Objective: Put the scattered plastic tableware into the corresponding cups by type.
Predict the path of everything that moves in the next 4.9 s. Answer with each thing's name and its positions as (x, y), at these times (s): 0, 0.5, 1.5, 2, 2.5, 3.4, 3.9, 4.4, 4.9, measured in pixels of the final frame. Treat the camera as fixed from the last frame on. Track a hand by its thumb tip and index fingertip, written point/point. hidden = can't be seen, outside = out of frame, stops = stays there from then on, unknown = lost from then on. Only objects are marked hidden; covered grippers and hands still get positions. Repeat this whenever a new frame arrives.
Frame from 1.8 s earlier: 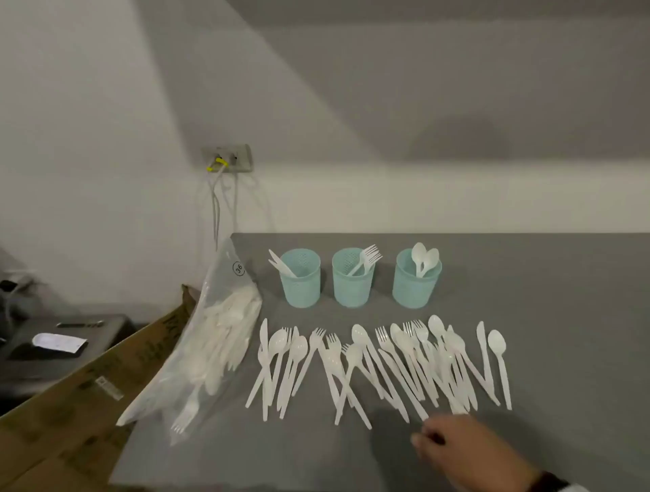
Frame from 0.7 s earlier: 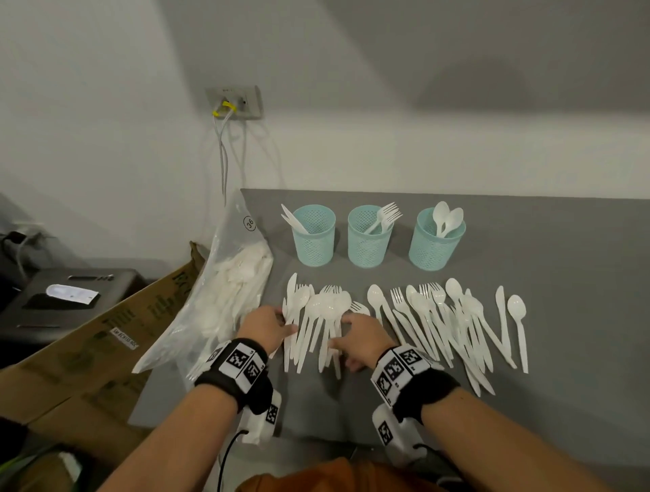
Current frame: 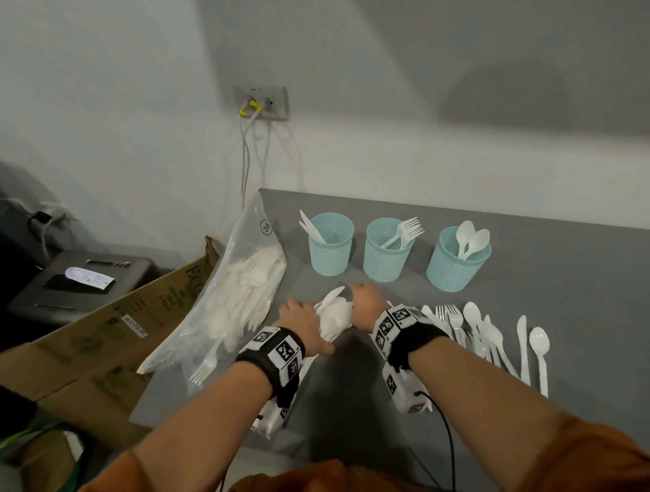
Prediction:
bunch of white plastic cutlery: (329, 320) (331, 309) (325, 252) (318, 248) (329, 240) (308, 229) (274, 214) (283, 219) (311, 223)
white plastic knife: hidden hidden hidden (393, 212) (369, 212) (338, 214) (321, 216) (321, 216) hidden
white plastic knife: hidden hidden hidden hidden hidden (370, 187) (351, 192) (345, 214) hidden
left hand: (335, 345)/(308, 304) (326, 322)/(316, 304) (349, 259)/(348, 260) (342, 247)/(348, 248) (340, 246)/(336, 232) (328, 225)/(321, 241) (296, 209)/(292, 226) (298, 222)/(292, 229) (311, 235)/(306, 214)
right hand: (353, 313)/(350, 283) (338, 308)/(337, 299) (355, 219)/(340, 221) (417, 156)/(400, 165) (340, 214)/(353, 212) (388, 153)/(379, 175) (338, 187)/(343, 189) (341, 191)/(334, 196) (305, 191)/(296, 188)

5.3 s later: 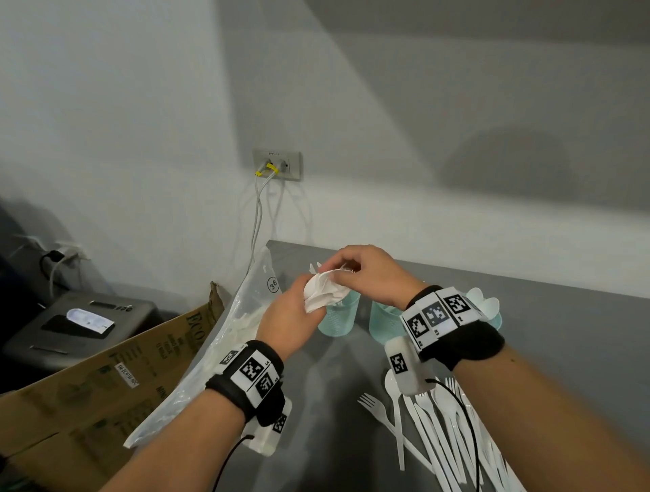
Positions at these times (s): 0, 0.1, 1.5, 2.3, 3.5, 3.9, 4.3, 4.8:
bunch of white plastic cutlery: (323, 292) (326, 294) (326, 288) (342, 280) (347, 270) (344, 271) (353, 272) (344, 267)
white plastic fork: hidden hidden (405, 223) (400, 318) (407, 293) (407, 293) hidden hidden
white plastic fork: hidden hidden hidden (366, 268) (419, 274) (413, 251) (399, 288) (401, 289)
white plastic fork: hidden hidden hidden hidden (364, 263) (361, 264) (372, 264) (413, 253)
left hand: (330, 296)/(323, 283) (331, 300)/(326, 284) (335, 298)/(316, 276) (362, 269)/(368, 281) (364, 267)/(356, 278) (360, 270)/(361, 278) (370, 271)/(371, 278) (358, 270)/(354, 276)
right hand: (330, 275)/(320, 271) (330, 268)/(326, 268) (385, 200)/(378, 189) (350, 258)/(355, 272) (394, 270)/(411, 262) (427, 228)/(412, 219) (401, 256)/(398, 247) (434, 234)/(436, 214)

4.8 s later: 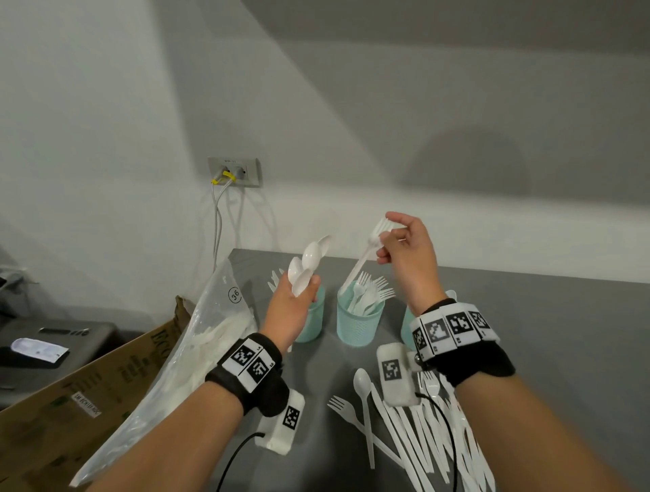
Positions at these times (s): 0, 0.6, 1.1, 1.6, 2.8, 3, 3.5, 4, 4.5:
bunch of white plastic cutlery: (305, 272) (335, 285) (372, 285) (434, 285) (442, 308) stops
bunch of white plastic cutlery: (402, 428) (402, 428) (402, 428) (402, 428) (402, 423) (400, 424) (384, 419) (386, 396) (384, 385)
white plastic fork: (367, 254) (362, 303) hidden hidden hidden hidden hidden hidden hidden
left hand: (316, 274)/(313, 280) (325, 301)/(327, 278) (379, 303)/(380, 300) (425, 313)/(417, 315) (377, 422)/(358, 434) (371, 420)/(362, 433) (365, 425)/(355, 423) (399, 443)/(354, 378) (374, 424)/(357, 376)
right hand: (387, 234)/(387, 214) (360, 247)/(347, 240) (350, 294)/(355, 277) (436, 255)/(438, 280) (437, 429)/(441, 427) (439, 447)/(438, 429) (405, 433)/(398, 427) (427, 403)/(420, 389) (391, 396)/(406, 371)

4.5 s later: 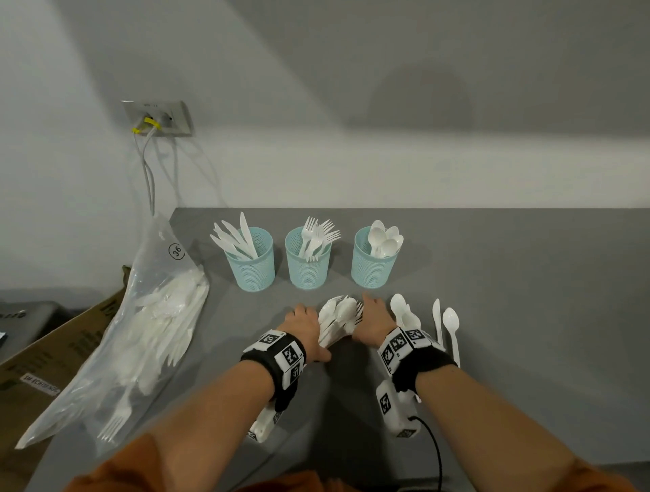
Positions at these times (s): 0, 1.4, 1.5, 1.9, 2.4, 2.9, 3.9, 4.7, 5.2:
bunch of white plastic cutlery: (336, 320) (286, 276) (286, 290) (285, 279) (265, 272) (256, 248) (250, 232) (249, 226) (255, 227)
small bunch of white plastic forks: hidden hidden hidden hidden (279, 198) (294, 224) (313, 177) (314, 195) (311, 199)
left hand: (328, 353)/(311, 315) (299, 292)/(307, 282) (300, 311)/(304, 311) (305, 289)/(305, 291) (280, 283)/(275, 289) (277, 250)/(279, 260) (270, 229)/(272, 234) (263, 234)/(262, 229) (270, 239)/(269, 233)
right hand: (342, 327)/(356, 304) (295, 281)/(284, 251) (291, 295)/(286, 267) (295, 275)/(286, 259) (303, 163)/(298, 175) (270, 221)/(274, 220) (306, 161)/(318, 175) (316, 179)/(310, 176) (313, 176)/(306, 183)

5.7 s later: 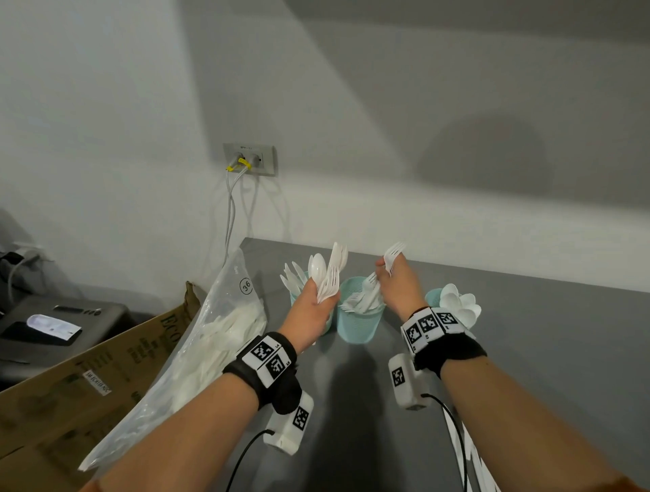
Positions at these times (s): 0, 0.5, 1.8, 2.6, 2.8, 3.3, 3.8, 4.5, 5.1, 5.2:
bunch of white plastic cutlery: (325, 276) (324, 278) (347, 283) (337, 276) (342, 283) (342, 287) (337, 280) (293, 266) (406, 266) (435, 272)
small bunch of white plastic forks: (384, 272) (363, 297) hidden (379, 290) stops
white plastic fork: (328, 284) (327, 286) (379, 278) (373, 287) hidden hidden hidden hidden hidden hidden
small bunch of white plastic knives: hidden hidden hidden hidden hidden (349, 279) (345, 266) (317, 282) stops
left hand: (340, 287)/(337, 277) (337, 291)/(335, 281) (354, 303)/(346, 284) (336, 290)/(329, 285) (341, 297)/(338, 285) (347, 305)/(336, 286) (326, 296)/(321, 279) (294, 281)/(290, 283) (406, 291)/(411, 279) (427, 301)/(421, 313)
right hand: (382, 265)/(376, 264) (380, 281)/(371, 277) (366, 280)/(373, 276) (385, 276)/(373, 265) (352, 264)/(351, 248) (352, 271)/(349, 270) (360, 241)/(360, 253) (334, 260)/(326, 266) (396, 260)/(385, 266) (427, 261)/(414, 272)

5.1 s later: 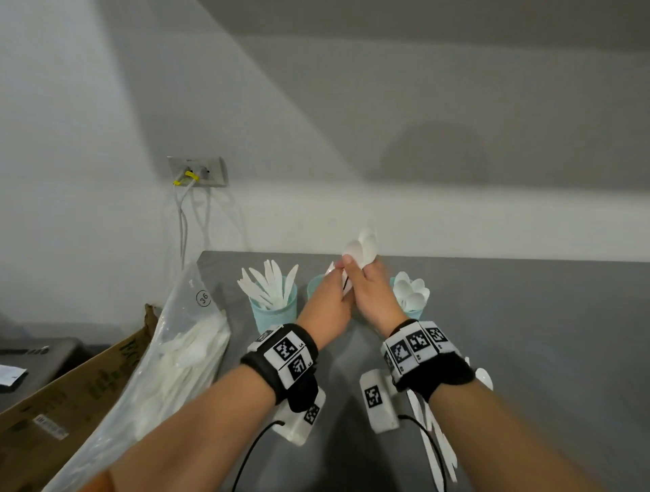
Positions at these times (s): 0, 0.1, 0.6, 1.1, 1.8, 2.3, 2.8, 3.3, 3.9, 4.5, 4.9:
bunch of white plastic cutlery: (355, 259) (382, 261) (436, 274) (405, 286) (405, 292) stops
bunch of white plastic cutlery: (442, 426) (442, 426) (442, 426) (442, 426) (486, 422) (454, 406) (438, 407) (442, 391) (428, 393) (419, 410) (411, 384)
left hand: (357, 283)/(361, 271) (377, 290)/(373, 301) (401, 311)/(391, 298) (408, 309)/(393, 296) (435, 397)/(402, 405) (429, 390)/(410, 399) (411, 414)/(390, 399) (423, 424)/(390, 372) (380, 397)/(378, 372) (382, 418)/(376, 381) (379, 386)/(374, 365)
right hand: (344, 254)/(336, 262) (373, 252)/(363, 264) (425, 270)/(426, 276) (403, 295)/(408, 290) (470, 386)/(471, 380) (440, 406)/(436, 397) (435, 405)/(415, 390) (431, 380)/(427, 346) (419, 397)/(414, 369) (399, 416)/(396, 379) (393, 376)/(397, 357)

